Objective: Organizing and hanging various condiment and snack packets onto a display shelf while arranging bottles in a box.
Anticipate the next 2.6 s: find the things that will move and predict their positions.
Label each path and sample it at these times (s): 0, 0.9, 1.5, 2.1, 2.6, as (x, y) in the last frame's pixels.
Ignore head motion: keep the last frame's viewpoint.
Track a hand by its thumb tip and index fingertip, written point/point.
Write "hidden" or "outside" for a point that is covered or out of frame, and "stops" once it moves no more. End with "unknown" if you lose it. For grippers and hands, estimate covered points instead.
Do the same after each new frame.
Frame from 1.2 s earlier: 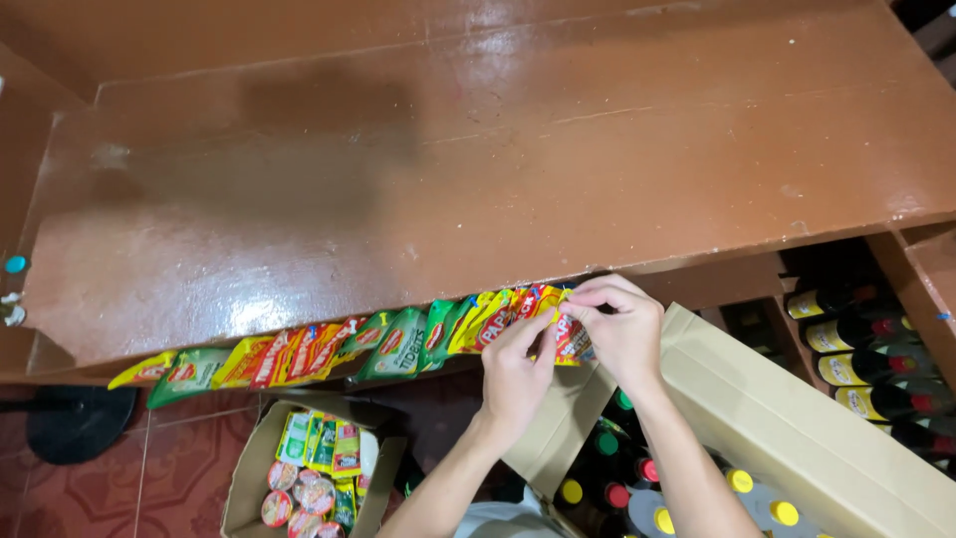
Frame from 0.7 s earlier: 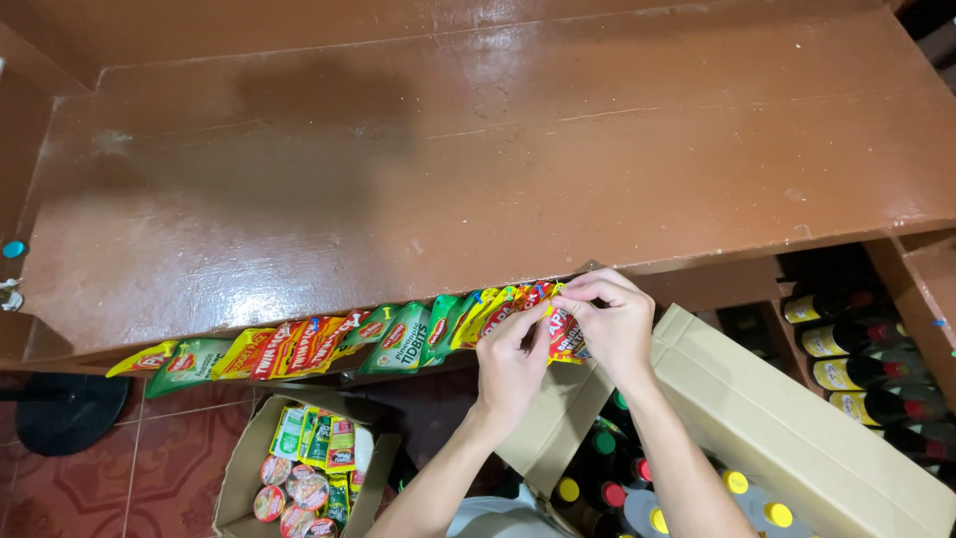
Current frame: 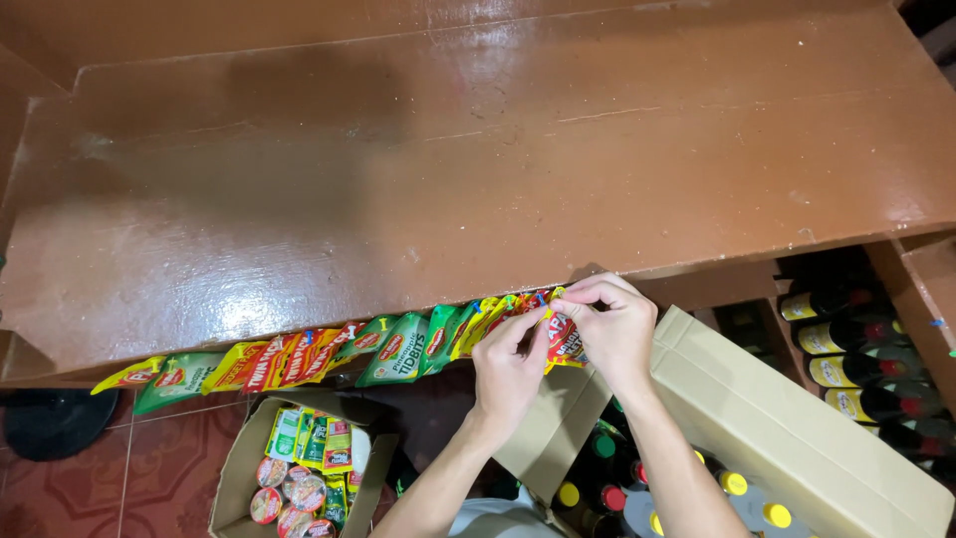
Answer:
red and yellow Papa banana ketchup pouch: (565, 335) (556, 329) (542, 312) stops
clear bottle with yellow cap: (644, 514) (644, 514) (644, 514) (644, 514) (658, 490)
left hand: (546, 324)/(542, 306) (536, 333)/(517, 338) (624, 448)/(626, 449) (647, 416)/(618, 431) (624, 514)/(655, 464)
right hand: (560, 300)/(566, 296) (570, 294)/(576, 286) (714, 446)/(711, 440) (651, 495)/(659, 474) (658, 503)/(661, 475)

